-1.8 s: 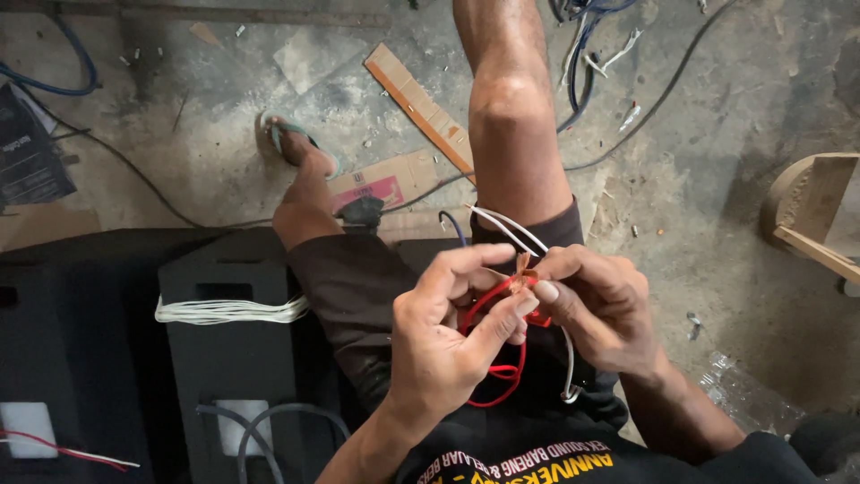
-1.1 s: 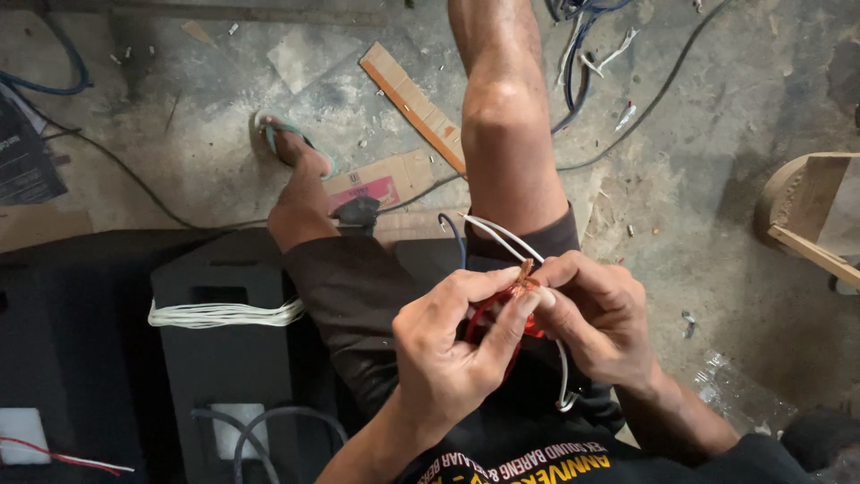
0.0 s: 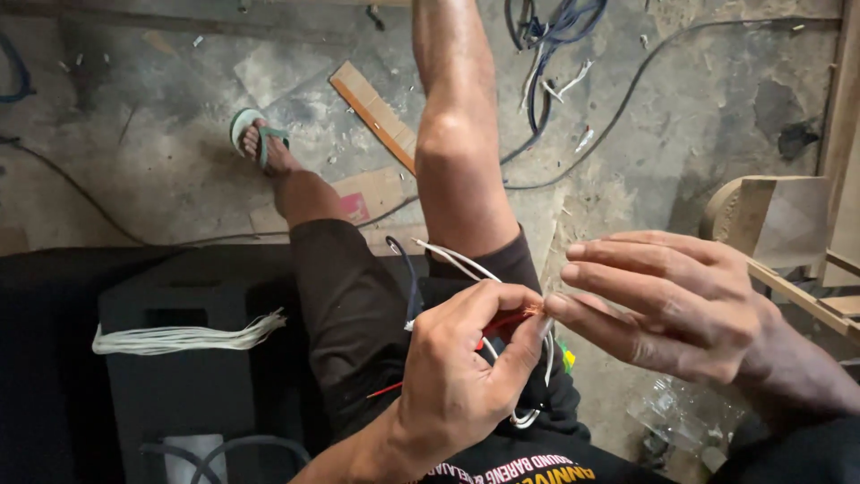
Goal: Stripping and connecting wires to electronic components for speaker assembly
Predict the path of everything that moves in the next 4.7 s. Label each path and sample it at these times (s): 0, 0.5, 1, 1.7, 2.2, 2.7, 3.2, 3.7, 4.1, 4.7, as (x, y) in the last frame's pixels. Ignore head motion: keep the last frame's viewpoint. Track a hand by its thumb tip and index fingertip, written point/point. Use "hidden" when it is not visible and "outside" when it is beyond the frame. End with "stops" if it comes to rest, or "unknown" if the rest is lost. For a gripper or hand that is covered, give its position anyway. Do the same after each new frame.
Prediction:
right hand: (565, 311)/(555, 312) (581, 301)/(570, 301) (577, 308)/(574, 305) (564, 287)/(576, 285) (569, 303)/(569, 284) (584, 303)/(556, 270) (561, 310)/(570, 294) (549, 292)/(549, 289) (553, 290)/(561, 282) (581, 317)/(560, 291)

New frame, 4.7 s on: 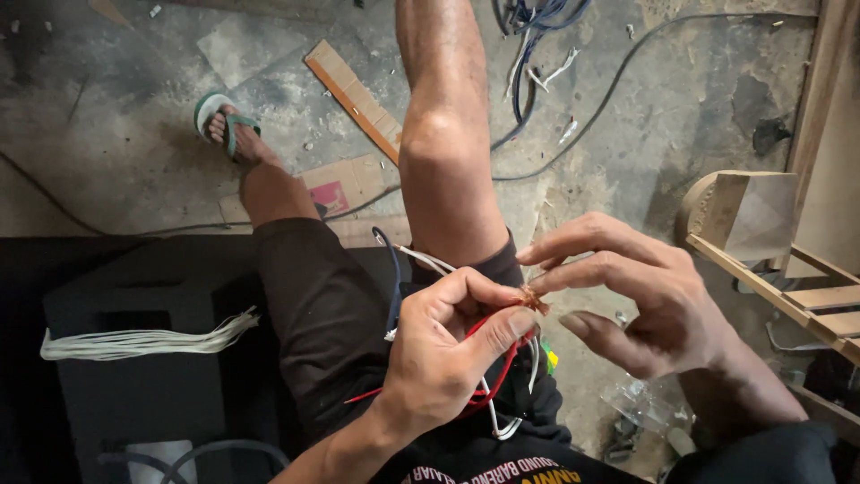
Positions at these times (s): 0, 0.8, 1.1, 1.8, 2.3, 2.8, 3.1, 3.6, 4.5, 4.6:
red wires with stripped copper ends: (481, 324) (485, 317) (494, 318) (488, 315) (491, 314) (498, 329) (512, 342) (545, 331) (498, 307) (496, 305)
left hand: (523, 325)/(520, 311) (530, 317)/(524, 302) (539, 311)/(527, 297) (538, 313)/(534, 302) (531, 321)/(532, 311) (542, 347)/(539, 336) (549, 367)/(542, 354) (557, 344)/(538, 336) (545, 302)/(532, 300) (537, 301)/(527, 299)
right hand: (568, 322)/(546, 296) (539, 297)/(545, 289) (541, 295)/(554, 290) (563, 296)/(555, 288) (567, 311)/(558, 312) (563, 337)/(548, 327) (565, 346)/(570, 338) (560, 341)/(589, 338) (538, 324)/(545, 297) (536, 318)/(541, 298)

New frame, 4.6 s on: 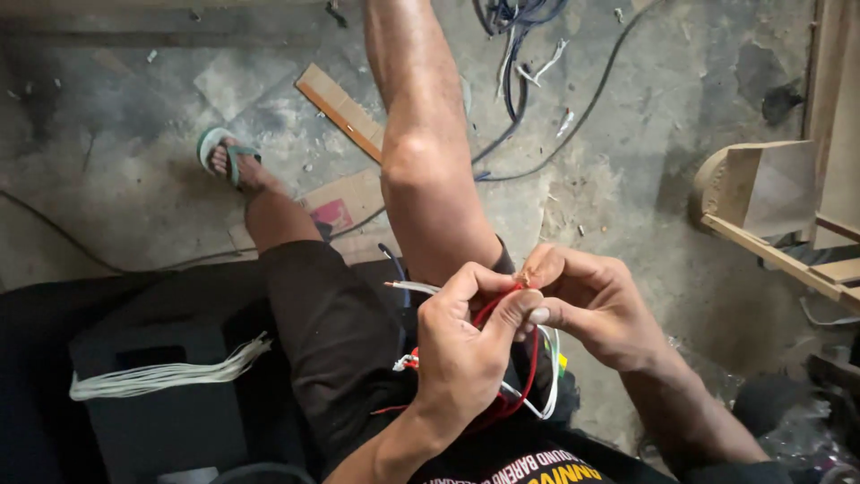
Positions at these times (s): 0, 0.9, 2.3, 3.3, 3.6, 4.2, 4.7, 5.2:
red wires with stripped copper ends: (492, 307) (491, 299) (418, 416) (478, 344) (497, 322) (500, 325) (491, 328) (437, 297)
left hand: (531, 299)/(521, 299) (537, 302)/(526, 262) (503, 310)/(501, 328) (520, 354)/(514, 361) (488, 344)/(479, 357) (488, 326)/(498, 329) (499, 362)/(489, 388) (503, 367)/(499, 354)
right hand: (532, 316)/(535, 297) (535, 300)/(535, 298) (513, 320)/(522, 316) (528, 370)/(552, 356) (506, 361)/(504, 340) (520, 349)/(522, 325) (526, 354)/(507, 322) (526, 366)/(521, 365)

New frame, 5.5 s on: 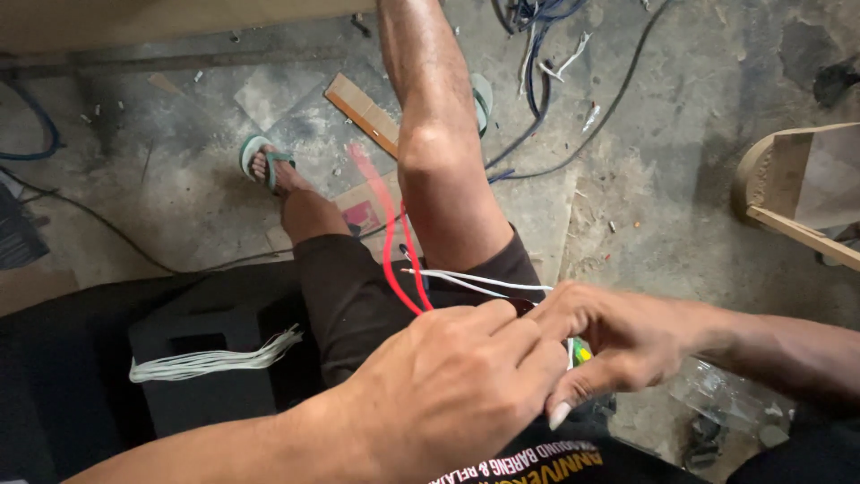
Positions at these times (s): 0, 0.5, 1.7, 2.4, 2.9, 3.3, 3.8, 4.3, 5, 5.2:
red wires with stripped copper ends: (406, 276) (361, 273) (539, 221) (520, 200) (568, 167) (567, 169) (638, 195) (575, 185) (591, 207) (593, 205)
left hand: (540, 373)/(541, 352) (540, 362)/(527, 345) (531, 319)/(535, 303) (554, 301)/(554, 287) (543, 300)/(553, 257) (562, 300)/(555, 302) (553, 289)/(553, 306) (512, 251)/(527, 276) (542, 291)/(552, 298) (556, 310)/(548, 310)
right hand: (550, 426)/(569, 405) (563, 346)/(547, 342) (607, 307)/(584, 310) (604, 234)/(542, 258) (566, 282)/(557, 274) (602, 274)/(592, 264) (695, 159)/(671, 179) (611, 104)/(599, 137) (637, 104)/(624, 148) (630, 108)/(617, 152)

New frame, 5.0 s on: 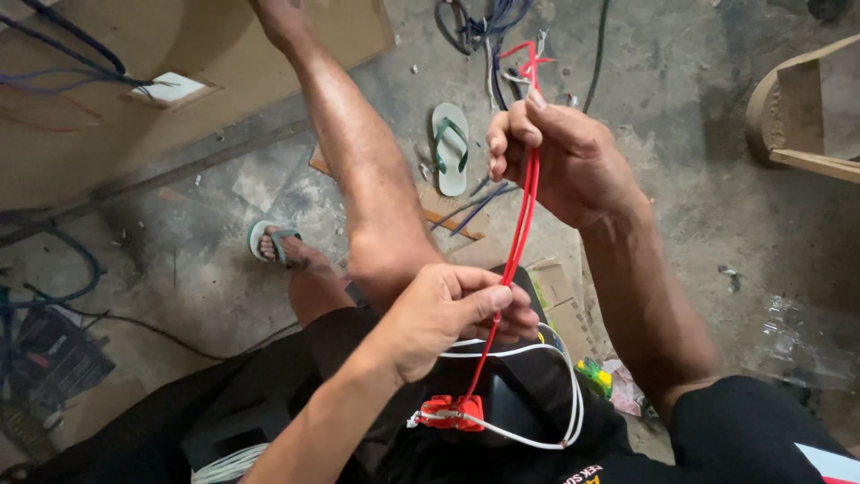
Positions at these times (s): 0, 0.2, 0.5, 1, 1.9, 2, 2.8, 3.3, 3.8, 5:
red wires with stripped copper ends: (528, 202) (528, 199) (524, 196) (541, 197) (541, 192) (533, 193) (543, 188) (538, 190) (552, 178) (478, 192)
black horn speaker with red terminals and leads: (497, 398) (497, 398) (497, 398) (497, 398) (497, 398) (497, 398) (497, 398) (497, 398) (497, 398) (484, 366)
left hand: (506, 294)/(523, 297) (525, 309)/(524, 309) (530, 310)/(524, 316) (459, 273)/(520, 292) (510, 311)/(522, 320) (518, 320)/(521, 326) (535, 305)/(544, 326) (479, 251)/(545, 275) (523, 290)/(543, 297) (510, 217)/(499, 226)
right hand: (537, 93)/(540, 137) (529, 100)/(533, 144) (543, 100)/(545, 141) (568, 91)/(580, 139) (565, 95)/(572, 142) (555, 104)/(561, 151) (567, 80)/(569, 129) (555, 89)/(559, 132) (575, 79)/(580, 125) (530, 384)/(566, 354)

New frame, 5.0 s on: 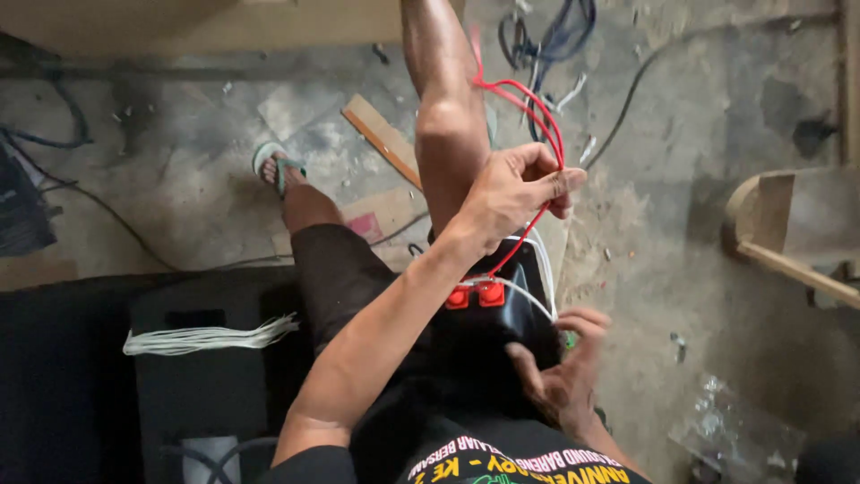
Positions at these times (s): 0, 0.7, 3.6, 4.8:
red wires with stripped copper ends: (555, 145) (541, 220) outside outside
black horn speaker with red terminals and leads: (500, 304) (458, 364) (377, 43) outside
left hand: (576, 176)/(558, 184) (498, 172)/(561, 231) outside outside
right hand: (516, 343)/(561, 323) (476, 375)/(518, 330) (505, 38)/outside outside

